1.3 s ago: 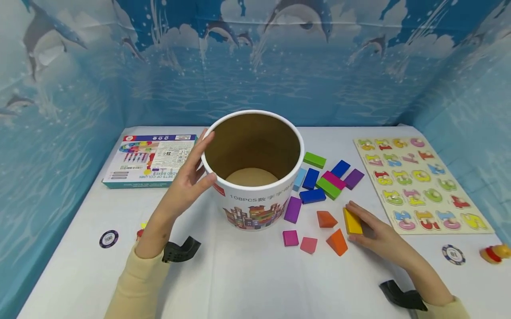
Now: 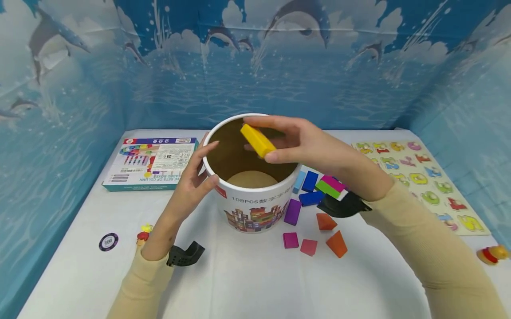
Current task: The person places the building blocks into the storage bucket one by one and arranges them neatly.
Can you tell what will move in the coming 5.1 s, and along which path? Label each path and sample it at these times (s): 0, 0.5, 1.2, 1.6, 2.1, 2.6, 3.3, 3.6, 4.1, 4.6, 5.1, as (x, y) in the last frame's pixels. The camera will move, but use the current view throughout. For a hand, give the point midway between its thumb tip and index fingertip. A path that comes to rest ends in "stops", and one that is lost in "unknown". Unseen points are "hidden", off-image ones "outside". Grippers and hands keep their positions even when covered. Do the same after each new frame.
yellow rectangular block: (258, 141) (230, 171) hidden hidden hidden hidden hidden hidden (253, 184) stops
orange triangular block: (337, 244) (337, 244) (337, 244) (337, 244) (333, 250) (334, 210) (240, 140) (235, 169) hidden hidden hidden
right hand: (264, 138) (232, 172) (281, 156) (355, 210) (331, 250) (337, 205) (245, 140) (238, 169) (242, 161) (339, 197) (327, 229)

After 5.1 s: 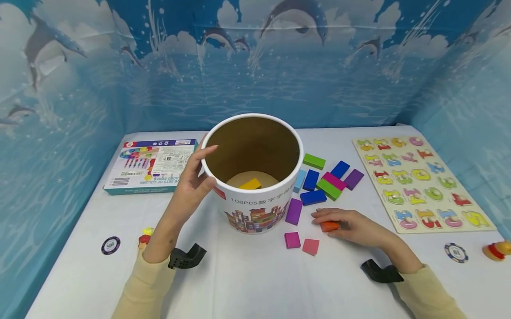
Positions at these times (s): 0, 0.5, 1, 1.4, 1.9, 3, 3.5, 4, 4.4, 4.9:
orange triangular block: (330, 226) (328, 221) (338, 204) (298, 130) (251, 174) hidden hidden hidden hidden hidden
pink square block: (311, 246) (311, 246) (311, 246) (311, 246) (311, 246) (311, 246) (309, 246) (337, 210) (251, 144) (246, 174)
right hand: (328, 228) (328, 223) (342, 199) (303, 129) (251, 179) (321, 208) (314, 249) (336, 211) (257, 147) (252, 178)

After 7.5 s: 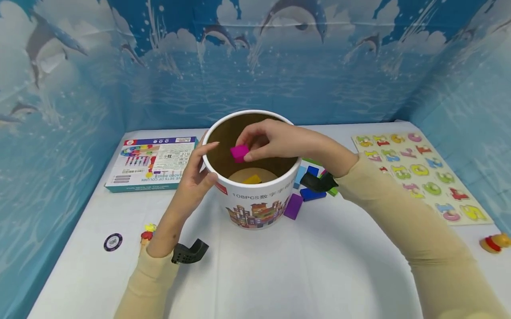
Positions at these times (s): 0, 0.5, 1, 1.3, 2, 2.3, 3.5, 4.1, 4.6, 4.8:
magenta square block: (240, 153) (250, 176) hidden hidden hidden hidden hidden hidden hidden hidden
purple rectangular block: (293, 206) (293, 206) (293, 206) (293, 206) (299, 216) (321, 202) (239, 170) (247, 170) stops
right hand: (250, 156) (254, 177) unknown

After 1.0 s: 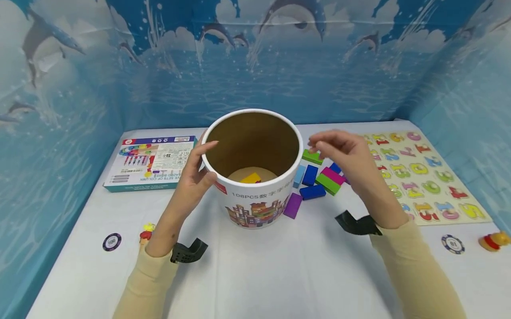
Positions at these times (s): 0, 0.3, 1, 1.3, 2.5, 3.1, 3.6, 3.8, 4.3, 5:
purple rectangular block: (293, 206) (293, 206) (299, 215) (321, 202) (238, 169) (246, 170) stops
dark blue rectangular block: (312, 191) (312, 191) (312, 191) (312, 191) (312, 191) (312, 191) (312, 191) (311, 200) (307, 206) (298, 138)

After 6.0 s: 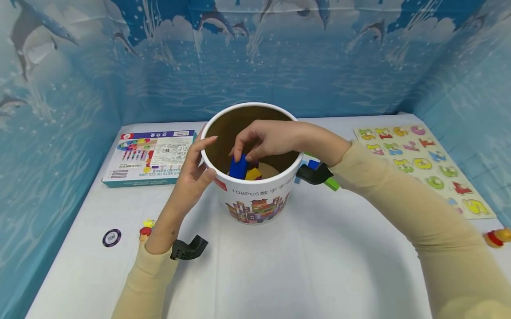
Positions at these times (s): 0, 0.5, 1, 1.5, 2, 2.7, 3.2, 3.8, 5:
green rectangular block: (332, 183) (332, 183) (332, 183) (325, 185) (337, 163) (242, 135) (248, 174) stops
right hand: (249, 161) (263, 126) (350, 174) (335, 188) (355, 153) (259, 128) (252, 129) (341, 156) (343, 160)

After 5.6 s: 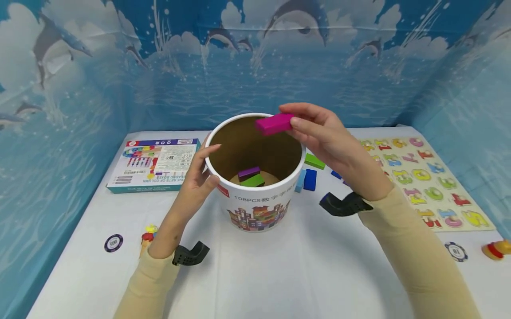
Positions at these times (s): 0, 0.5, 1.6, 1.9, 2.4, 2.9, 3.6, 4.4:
magenta rectangular block: (275, 123) (251, 151) hidden hidden hidden hidden hidden hidden
purple rectangular block: (350, 179) (350, 179) (350, 179) (351, 175) (352, 175) (347, 157) (250, 136) hidden
right hand: (295, 117) (256, 140) (366, 164) (361, 170) (358, 170) (357, 148) (256, 125) (268, 114)

